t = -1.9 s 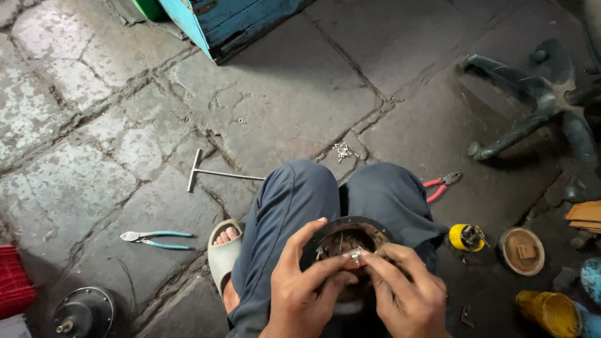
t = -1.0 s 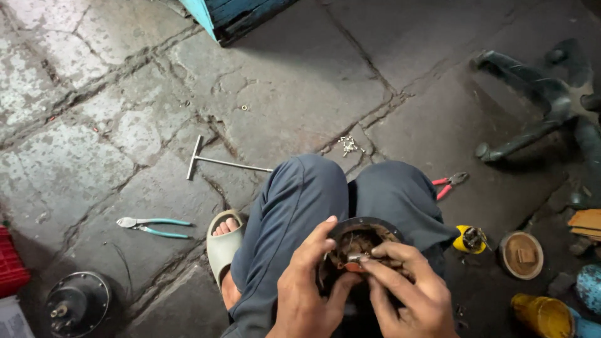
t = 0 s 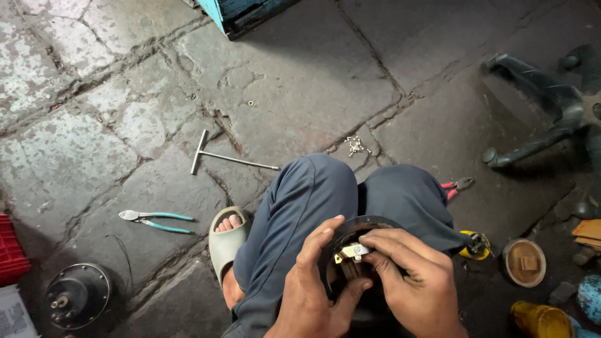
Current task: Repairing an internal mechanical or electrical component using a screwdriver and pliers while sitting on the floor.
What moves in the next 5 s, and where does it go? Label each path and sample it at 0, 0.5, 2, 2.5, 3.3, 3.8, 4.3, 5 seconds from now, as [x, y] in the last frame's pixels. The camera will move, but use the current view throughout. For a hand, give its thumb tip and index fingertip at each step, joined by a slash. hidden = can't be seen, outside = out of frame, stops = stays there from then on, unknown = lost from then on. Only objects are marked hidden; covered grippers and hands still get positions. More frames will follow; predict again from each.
round black metal housing: [366, 263] [367, 263] [364, 282] [428, 296] [378, 278] [366, 263] [354, 247] [377, 290]
metal contact breaker piece: [352, 252] [354, 250] [367, 256] [436, 295] [385, 286] [377, 270] [370, 253] hidden
small coil spring: hidden hidden hidden hidden hidden hidden [418, 167] [381, 273]
left hand: [369, 280]/[327, 231] [358, 272]/[327, 228] [346, 310]/[333, 265] [405, 322]/[413, 283] [365, 284]/[365, 273] unknown
right hand: [368, 250]/[367, 235] [368, 258]/[365, 239] [385, 256]/[383, 243] [457, 302]/[460, 286] [490, 192]/[475, 196] [356, 149]/[356, 145] [424, 171]/[425, 162] [387, 275]/[391, 271]

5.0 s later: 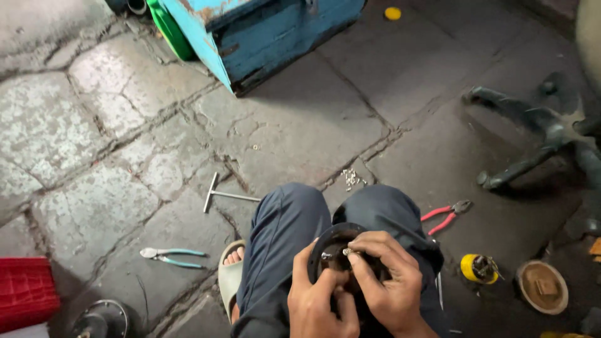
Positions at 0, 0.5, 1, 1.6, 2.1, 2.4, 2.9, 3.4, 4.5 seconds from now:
round black metal housing: [346, 268] [353, 271] [351, 269] [350, 271] [350, 272] [350, 271] [349, 272] [350, 275] [363, 279]
small coil spring: [347, 252] [352, 249] [358, 246] [350, 246] [347, 251] [344, 251] [337, 250] [338, 252] hidden
left hand: [342, 288]/[345, 274] [331, 290]/[333, 264] [322, 265]/[306, 240] [317, 270]/[313, 244] [320, 271]/[315, 244] [321, 272]/[315, 245] [321, 272]/[316, 246] [321, 274]/[315, 246] [320, 268]/[327, 240]
right hand: [353, 254]/[354, 248] [356, 251]/[357, 243] [361, 248]/[363, 238] [355, 251]/[357, 242] [353, 255]/[355, 249] [351, 257]/[354, 252] [350, 262]/[349, 253] [346, 257]/[350, 245] [375, 270]/[379, 245]

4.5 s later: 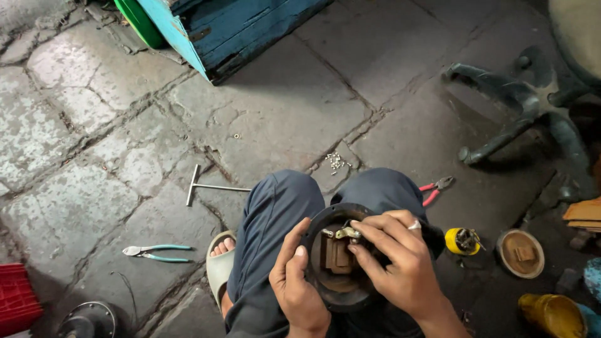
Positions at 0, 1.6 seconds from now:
metal contact breaker piece: [347, 234] [332, 235]
left hand: [300, 251]/[306, 222] [313, 239]/[312, 223]
right hand: [353, 247]/[355, 223] [346, 250]/[341, 224]

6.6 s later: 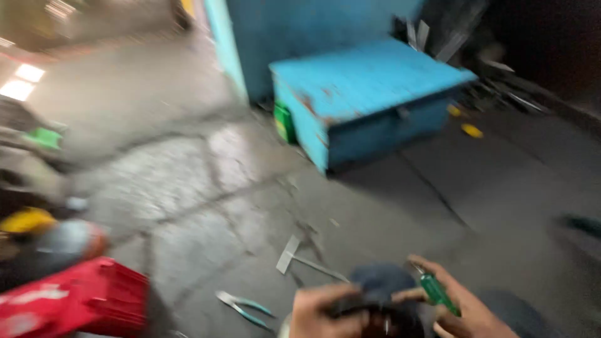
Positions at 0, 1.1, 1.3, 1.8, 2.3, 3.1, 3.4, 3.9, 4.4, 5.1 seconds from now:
round black metal housing: [371, 321] outside outside outside outside outside outside stops
green and yellow screwdriver: [438, 295] outside [516, 318] [536, 291] [509, 279] [477, 271] [475, 276] [476, 280] [485, 280] [482, 284]
left hand: [360, 314]/[356, 293] outside outside outside outside outside outside outside outside outside
right hand: [415, 299]/[404, 270] [570, 315]/[555, 288] [556, 292]/[555, 263] [592, 254]/outside [548, 253]/[566, 215] [502, 242]/[518, 199] [474, 264]/[502, 202] [464, 256]/[481, 210] [471, 248]/[487, 206] [454, 253]/[470, 207]

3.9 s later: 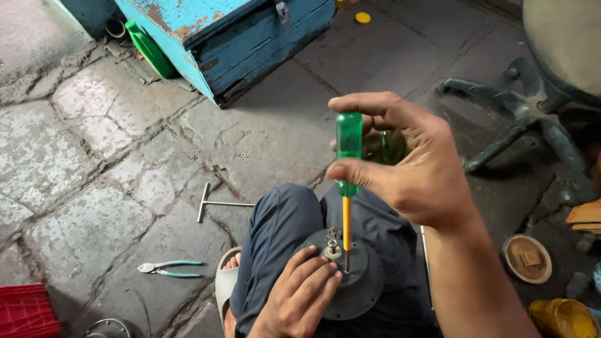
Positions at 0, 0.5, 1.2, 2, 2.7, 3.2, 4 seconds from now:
green and yellow screwdriver: [347, 192] [357, 189] [359, 193] [354, 197] [364, 193] [355, 193] [407, 290]
left hand: [333, 289]/[337, 271] [330, 294]/[337, 273] [331, 295]/[336, 273] [329, 294]/[337, 274] [332, 290]/[335, 273] [332, 292]/[334, 273] [323, 251]/[319, 241]
right hand: [332, 169]/[336, 109] [336, 157]/[344, 102] [326, 169]/[330, 110] [357, 137]/[335, 109] [343, 137]/[348, 108] [335, 156]/[340, 110] [375, 239]/[365, 231]

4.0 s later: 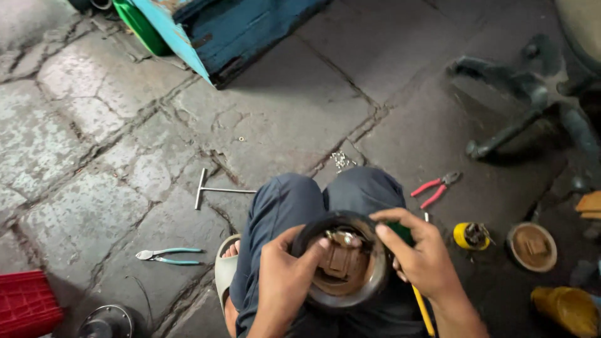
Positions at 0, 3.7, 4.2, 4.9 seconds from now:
round black metal housing: [340, 261] hidden hidden [320, 255]
metal contact breaker piece: [343, 238] hidden hidden [316, 238]
green and yellow screwdriver: [415, 284] hidden hidden [411, 230]
right hand: [381, 230]/[371, 221] [557, 149]/[554, 150] outside [334, 153]/[333, 149]

